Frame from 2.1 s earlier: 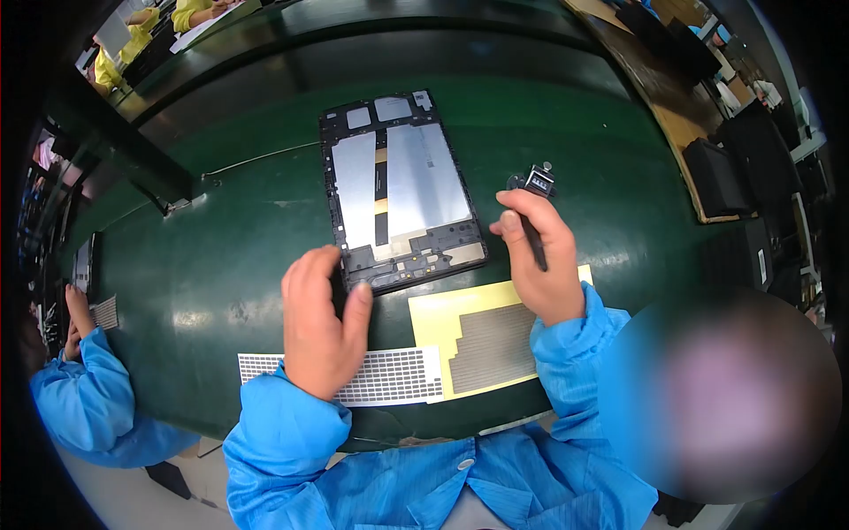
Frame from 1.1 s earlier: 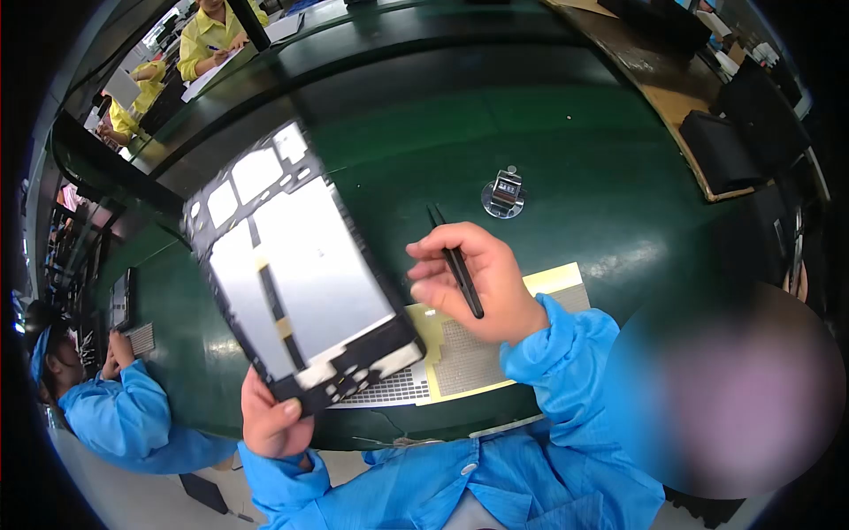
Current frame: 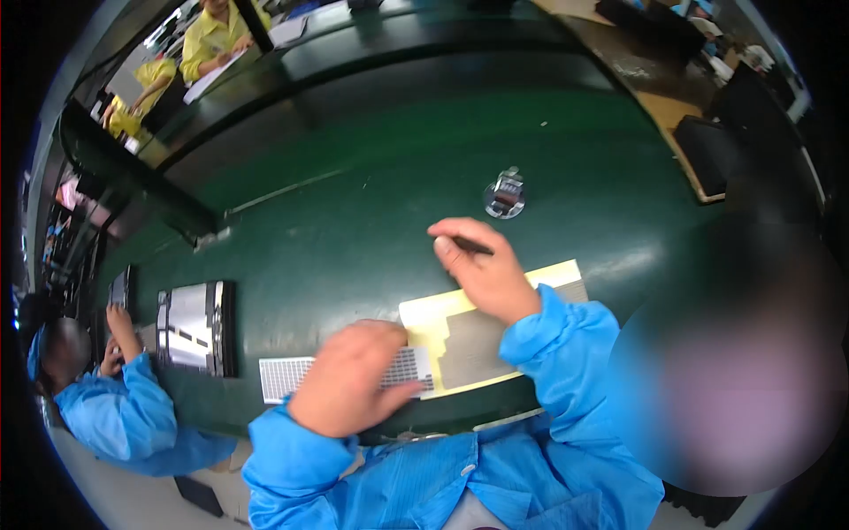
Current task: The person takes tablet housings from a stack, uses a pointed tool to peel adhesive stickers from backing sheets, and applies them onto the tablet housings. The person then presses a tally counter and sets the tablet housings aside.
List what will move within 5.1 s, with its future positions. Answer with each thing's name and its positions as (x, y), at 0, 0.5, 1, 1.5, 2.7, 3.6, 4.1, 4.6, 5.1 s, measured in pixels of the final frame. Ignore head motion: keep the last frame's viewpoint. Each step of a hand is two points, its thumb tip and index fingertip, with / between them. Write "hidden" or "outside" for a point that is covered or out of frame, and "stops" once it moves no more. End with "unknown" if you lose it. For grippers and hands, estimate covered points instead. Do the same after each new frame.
black tweezers: (467, 244) (590, 235) (622, 214) (624, 211) (616, 217) (634, 219) (661, 222) (495, 298) (494, 303)
left hand: (402, 382)/(395, 333) (451, 383)/(450, 324) (449, 384)/(453, 321) (451, 384)/(452, 323) (443, 375)/(436, 317) stops
right hand: (434, 247)/(430, 236) (578, 244)/(580, 227) (611, 216)/(619, 201) (612, 216)/(629, 195) (607, 215)/(627, 195) (620, 207)/(623, 193) (641, 204)/(635, 198) (468, 321)/(473, 305) (470, 329)/(472, 307)

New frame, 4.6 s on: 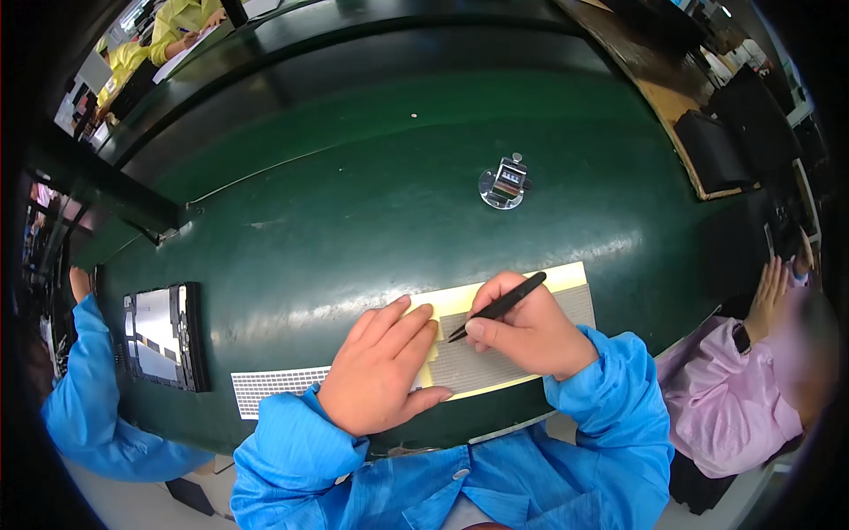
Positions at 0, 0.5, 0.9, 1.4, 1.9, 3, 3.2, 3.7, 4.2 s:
black tweezers: (499, 306) (498, 312) (499, 312) (498, 312) (730, 392) hidden hidden hidden hidden
black and silver tablet housing: hidden (755, 217) (755, 217) (755, 217) (755, 217) (662, 184) (656, 182) (661, 219) (675, 243)
small stack of tablet housings: hidden hidden hidden (691, 208) (691, 208) (636, 207) (631, 204) (622, 232) (628, 249)
tall stack of tablet housings: (736, 248) (736, 248) (736, 248) (736, 248) (736, 248) (624, 229) (622, 227) (632, 255) (676, 288)
left hand: (439, 392)/(434, 326) (440, 392)/(429, 322) (440, 392)/(431, 323) (437, 394)/(429, 323) (438, 394)/(430, 324) (439, 398)/(428, 331) (439, 399)/(429, 331) (435, 394)/(424, 328) (487, 414)/(492, 338)
right hand: (469, 333)/(473, 314) (471, 341)/(471, 315) (470, 341)/(474, 320) (469, 342)/(472, 322) (703, 410)/(734, 364) (718, 237)/(717, 231) (700, 240)/(707, 232) (719, 309)/(708, 289) (747, 313)/(742, 293)

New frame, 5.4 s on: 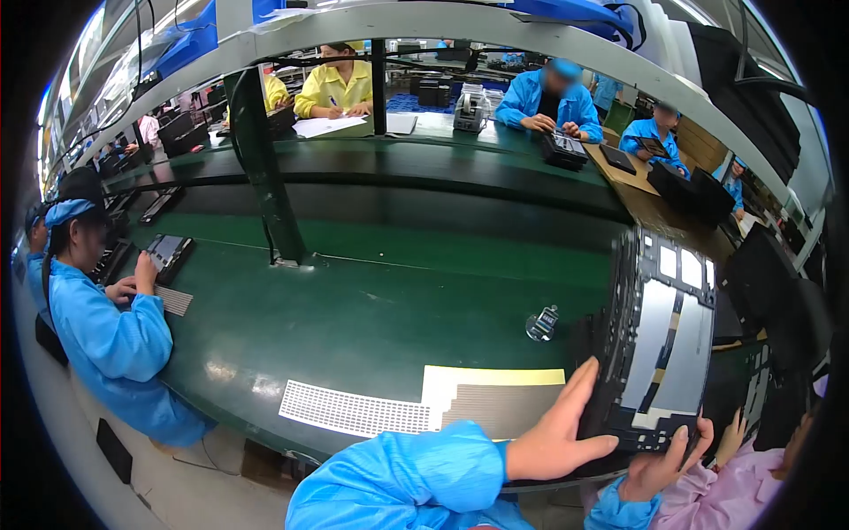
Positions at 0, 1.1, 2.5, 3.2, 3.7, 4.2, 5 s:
black tweezers: hidden (519, 345) (591, 362) (571, 354) (556, 327) (554, 326) (552, 370)
black and silver tablet housing: (669, 339) (452, 294) stops
small stack of tablet housings: (634, 339) (451, 305) stops
left hand: (605, 439)/(591, 358) (425, 335)/(410, 305) (425, 336)/(403, 304) stops
right hand: (682, 431)/(697, 415) (492, 335)/(506, 321) (582, 348)/(590, 336) (561, 345)/(571, 327) (537, 335)/(552, 306) (535, 333)/(547, 306) (533, 366)/(524, 349)

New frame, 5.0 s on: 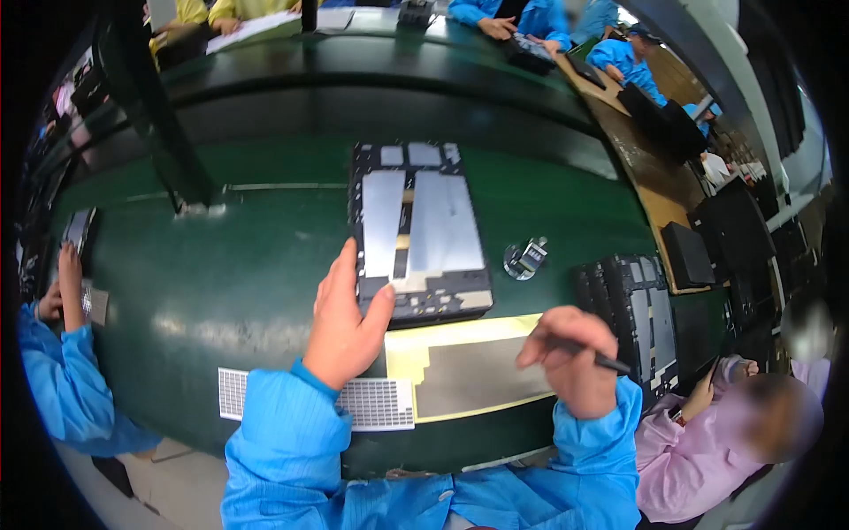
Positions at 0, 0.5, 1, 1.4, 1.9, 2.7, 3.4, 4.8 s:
black tweezers: (584, 352) (469, 342) (467, 342) (471, 340) (470, 278) (499, 331) (468, 340) (503, 285)
right hand: (554, 343)/(544, 322) (443, 354)/(451, 340) (442, 354)/(452, 341) (449, 352)/(457, 339) (441, 285)/(452, 275) (474, 339)/(485, 322) (446, 355)/(453, 344) (472, 297)/(484, 284)

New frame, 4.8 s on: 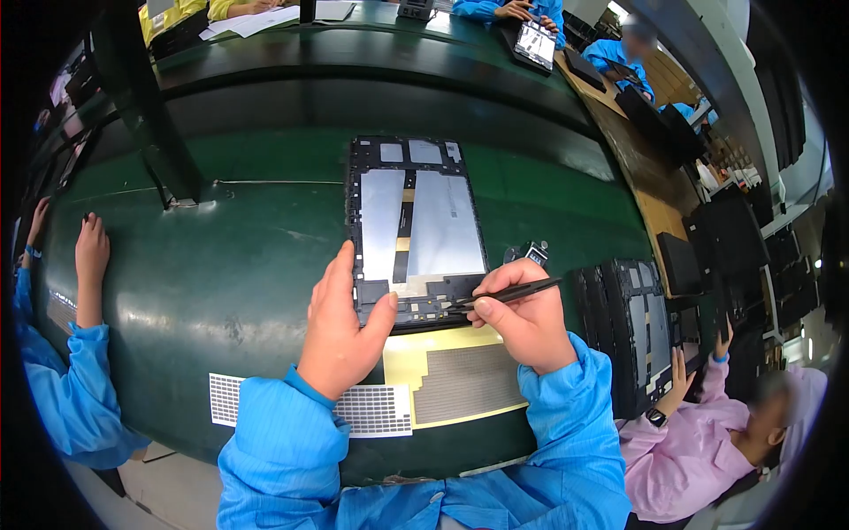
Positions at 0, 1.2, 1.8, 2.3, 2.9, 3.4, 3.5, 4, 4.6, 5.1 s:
black tweezers: (507, 293) (448, 400) (457, 390) (494, 296) (490, 303) (571, 277) (560, 277) (544, 289) (543, 313) (476, 345)
black and silver tablet housing: (418, 228) (418, 228) (418, 228) (418, 228) (418, 228) (418, 228) (419, 229) (437, 187) (174, 302) (87, 226)
left hand: (385, 300)/(346, 247) (386, 408)/(370, 393) (387, 401)/(372, 392) (406, 361)/(404, 342) (414, 350)/(428, 326) (402, 336)/(395, 287) (380, 310)/(354, 260) (394, 314)/(350, 239) (185, 401)/(190, 363) (163, 356)/(161, 371)
right hand: (475, 304)/(487, 291) (421, 417)/(427, 404) (433, 406)/(441, 390) (462, 307)/(474, 294) (455, 315)/(464, 299) (542, 264)/(541, 257) (536, 261)/(535, 250) (518, 287)/(534, 263) (515, 316)/(508, 301) (447, 367)/(455, 350)

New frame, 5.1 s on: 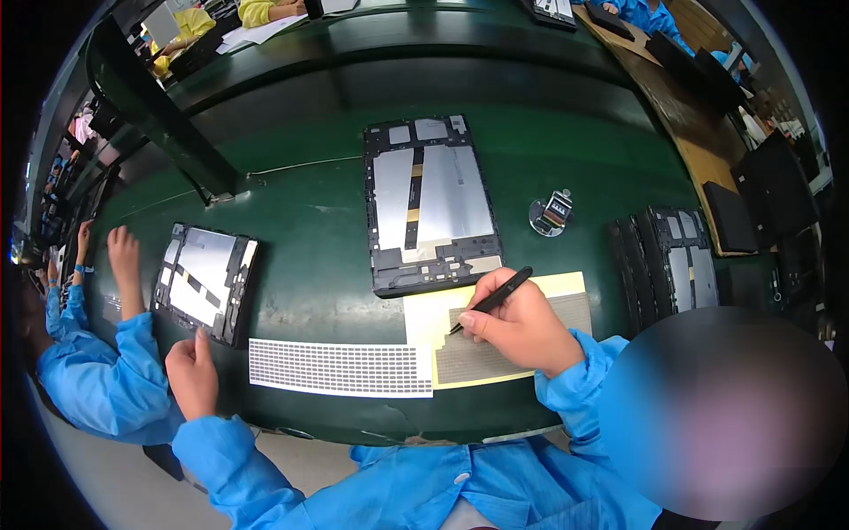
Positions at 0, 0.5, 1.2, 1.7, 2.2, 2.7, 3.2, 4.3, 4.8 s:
black tweezers: (491, 301) (480, 303) (469, 238) (467, 245) (485, 301) (484, 300) (502, 234) (463, 356) (467, 346)
left hand: (206, 329)/(206, 344) (394, 296)/(393, 267) (403, 309)/(406, 277) (407, 309)/(409, 278) (415, 312)/(420, 277) unknown
right hand: (460, 324)/(470, 306) (454, 322)/(463, 310) (436, 257)/(448, 243) (435, 268)/(448, 252) (464, 317)/(474, 301) (456, 320)/(465, 306) (468, 257)/(476, 243) (435, 381)/(442, 364) (439, 369)/(446, 351)

